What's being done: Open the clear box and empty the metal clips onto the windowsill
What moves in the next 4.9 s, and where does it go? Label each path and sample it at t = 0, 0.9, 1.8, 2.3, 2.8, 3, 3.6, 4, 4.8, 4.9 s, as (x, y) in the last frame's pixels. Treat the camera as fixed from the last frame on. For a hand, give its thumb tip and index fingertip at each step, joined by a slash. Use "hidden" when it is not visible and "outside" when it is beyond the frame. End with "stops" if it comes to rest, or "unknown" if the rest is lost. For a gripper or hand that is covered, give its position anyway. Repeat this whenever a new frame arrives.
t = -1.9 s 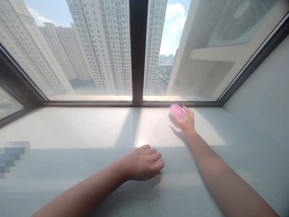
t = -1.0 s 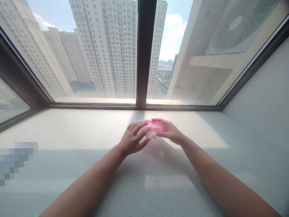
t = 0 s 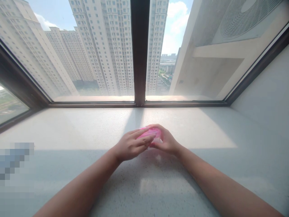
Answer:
clear plastic box with pink handle: (150, 137) (149, 142) (146, 136) (144, 136) (142, 135) (141, 135) (141, 136) (141, 135) (122, 123) (120, 122)
pink oval tray: (150, 134) (151, 136) (146, 133) (144, 130) (142, 130) (141, 129) (142, 133) (142, 131) (142, 129) (139, 135)
bunch of metal clips: hidden hidden hidden (144, 137) (141, 136) (140, 135) (137, 140) (139, 137) (123, 127) (120, 124)
left hand: (149, 146)/(153, 145) (147, 146)/(153, 141) (145, 144)/(142, 121) (143, 131)/(138, 120) (141, 129)/(139, 122) (139, 127)/(137, 122) (137, 126)/(136, 123) (136, 123)/(136, 122) (115, 112)/(116, 114) (111, 111)/(111, 112)
right hand: (150, 147)/(149, 129) (149, 147)/(148, 132) (150, 146)/(151, 120) (148, 146)/(153, 117) (153, 136)/(154, 132) (153, 134)/(151, 132) (153, 131)/(152, 131) (153, 131)/(152, 132) (153, 138)/(151, 138) (151, 141)/(149, 142)

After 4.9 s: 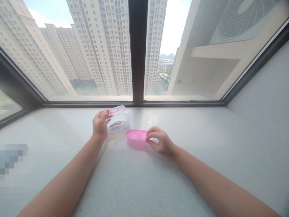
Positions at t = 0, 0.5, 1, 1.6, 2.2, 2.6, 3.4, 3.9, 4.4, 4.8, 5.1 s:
clear plastic box with pink handle: (118, 122) (112, 114) (118, 117) (114, 116) (112, 114) (115, 116) (115, 116) (116, 113) (110, 113) (110, 112) (115, 114)
pink oval tray: (137, 135) (136, 140) (136, 139) (136, 139) (137, 139) (136, 139) (136, 138) (136, 138) (137, 139) (134, 141) (109, 135)
bunch of metal clips: (118, 124) hidden hidden (116, 119) (114, 119) (117, 119) (118, 124) (116, 129) (117, 125) stops
left hand: (108, 111)/(109, 112) (115, 116)/(110, 110) (122, 121)/(119, 112) (114, 114)/(111, 113) (106, 112)/(107, 118) (112, 116)/(107, 114) (116, 119)/(111, 110) (116, 121)/(117, 111) (111, 115)/(101, 107) (104, 111)/(104, 111) (108, 110)/(111, 113)
right hand: (149, 141)/(147, 142) (148, 142)/(145, 144) (148, 142)/(146, 144) (149, 142)/(146, 143) (148, 142)/(146, 144) (148, 142)/(146, 144) (148, 142)/(146, 143) (148, 142)/(146, 143) (148, 142)/(146, 143) (146, 145)/(143, 148) (144, 147)/(140, 138)

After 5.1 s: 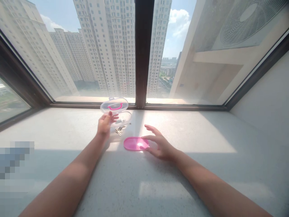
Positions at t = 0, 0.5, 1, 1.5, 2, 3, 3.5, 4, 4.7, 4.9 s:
clear plastic box with pink handle: (118, 116) (143, 127) (156, 116) (135, 111) (129, 111) stops
left hand: (111, 111)/(114, 115) (128, 119)/(134, 121) (145, 155)/(145, 149) (127, 140)/(129, 140) (127, 138)/(128, 136) (146, 142)/(138, 149) (147, 149)/(139, 154) (147, 148)/(139, 152) (144, 136)/(135, 142) (142, 135)/(134, 141)
right hand: (146, 150)/(142, 140) (150, 139)/(148, 128) (159, 125)/(161, 117) (141, 116)/(140, 108) (135, 115)/(136, 104) (164, 136)/(162, 139) (167, 142)/(167, 144) (159, 131)/(159, 124) (159, 133)/(158, 129) (155, 136)/(161, 139)

